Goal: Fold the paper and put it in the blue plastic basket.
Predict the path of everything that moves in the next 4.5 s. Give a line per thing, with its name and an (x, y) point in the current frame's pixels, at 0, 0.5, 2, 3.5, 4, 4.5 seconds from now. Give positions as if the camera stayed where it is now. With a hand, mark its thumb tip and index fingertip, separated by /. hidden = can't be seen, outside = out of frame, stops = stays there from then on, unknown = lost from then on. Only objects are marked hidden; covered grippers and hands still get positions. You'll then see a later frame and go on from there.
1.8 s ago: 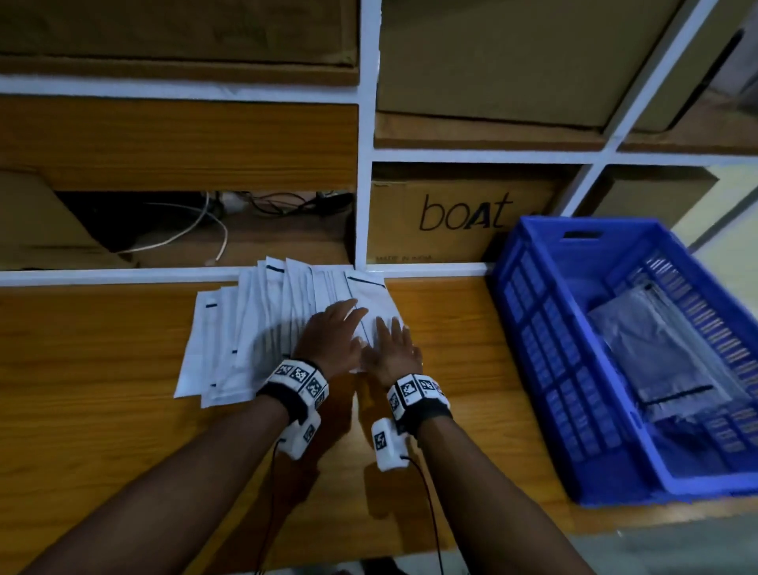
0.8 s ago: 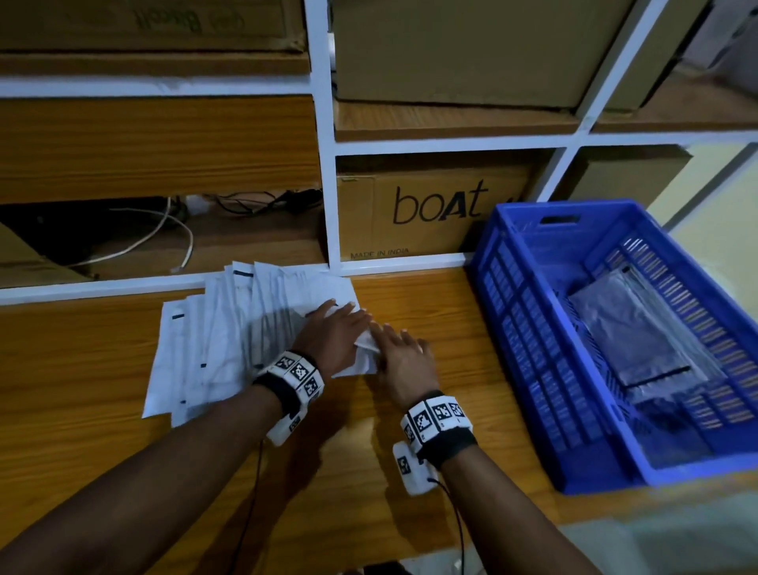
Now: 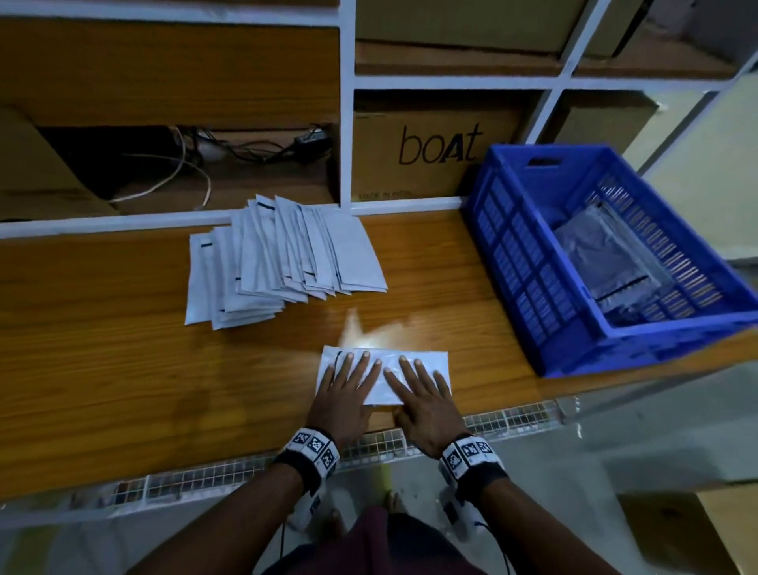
white paper envelope: (384, 376) (385, 374) (387, 375) (390, 332) (393, 363) (391, 364)
left hand: (370, 419)/(375, 368) (377, 388)/(373, 360) (380, 387)/(368, 349) (364, 347)/(376, 336) (387, 376)/(382, 348) (387, 374)/(378, 344)
right hand: (399, 409)/(390, 370) (388, 384)/(385, 353) (386, 390)/(391, 356) (410, 341)/(402, 327) (401, 385)/(397, 352) (395, 370)/(390, 343)

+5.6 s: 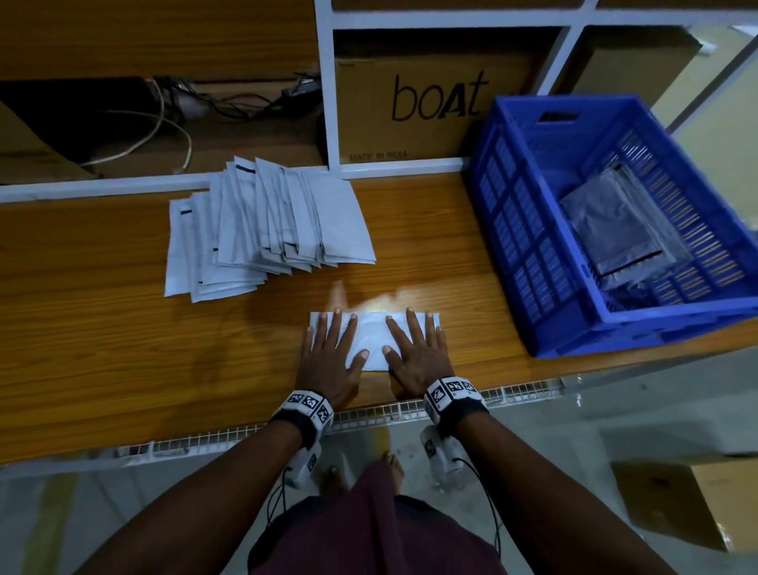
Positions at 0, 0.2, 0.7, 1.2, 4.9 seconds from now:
right hand: (386, 347)/(391, 317) (374, 344)/(374, 313) (369, 350)/(366, 323) (384, 345)/(382, 318) unknown

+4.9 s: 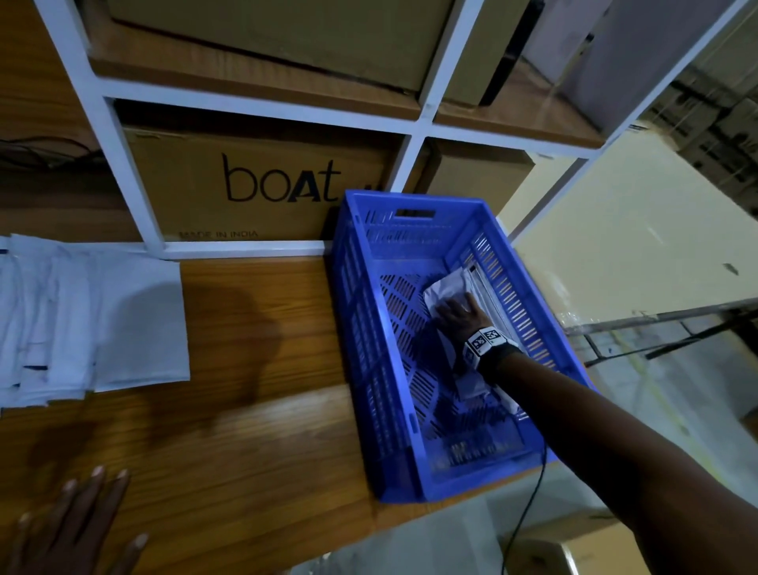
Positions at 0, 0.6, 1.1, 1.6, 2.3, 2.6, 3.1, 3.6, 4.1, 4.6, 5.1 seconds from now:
white paper envelope: (140, 322) (140, 322) (140, 322) (140, 322) (133, 310) (150, 318) (155, 320) (134, 366) (121, 511) (139, 521) (146, 514)

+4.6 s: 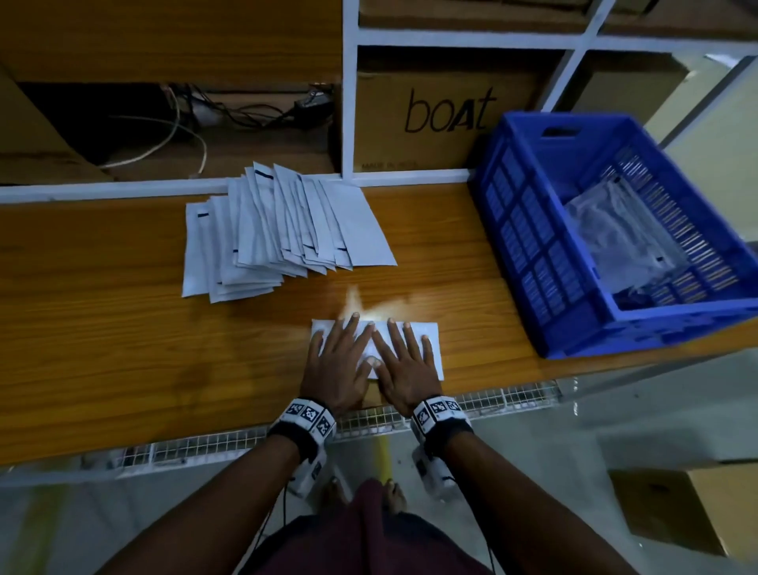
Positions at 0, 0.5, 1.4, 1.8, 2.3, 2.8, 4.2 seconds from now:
left hand: (368, 360)/(367, 326) (364, 357)/(363, 324) (368, 351)/(363, 318) (368, 355)/(360, 322) (364, 354)/(355, 322) (338, 353)/(349, 313) (375, 353)/(369, 324)
right hand: (377, 359)/(377, 329) (377, 355)/(377, 325) (380, 353)/(386, 322) (374, 355)/(374, 325) (372, 355)/(373, 325) (400, 353)/(388, 316) (382, 354)/(382, 326)

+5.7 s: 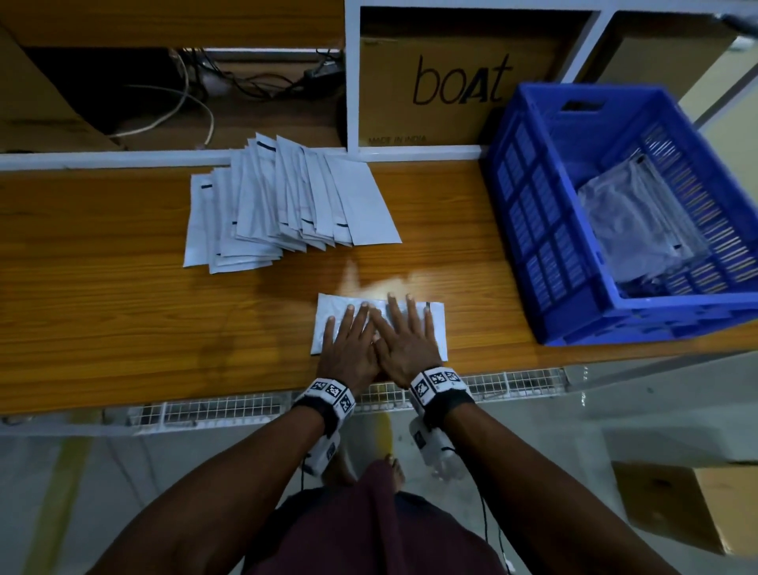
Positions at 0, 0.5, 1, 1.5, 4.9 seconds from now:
left hand: (384, 349)/(374, 314) (363, 329)/(358, 302) (371, 335)/(360, 299) (371, 348)/(369, 319) unknown

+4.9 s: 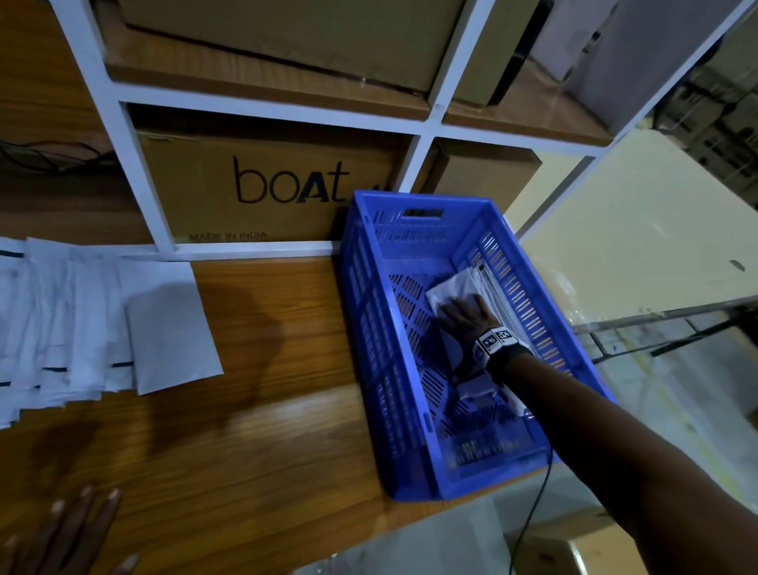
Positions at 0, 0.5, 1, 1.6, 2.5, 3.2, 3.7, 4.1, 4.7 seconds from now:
white paper envelope: (171, 326) (171, 326) (171, 326) (171, 326) (177, 317) (189, 353) (157, 467) (155, 540) (165, 534)

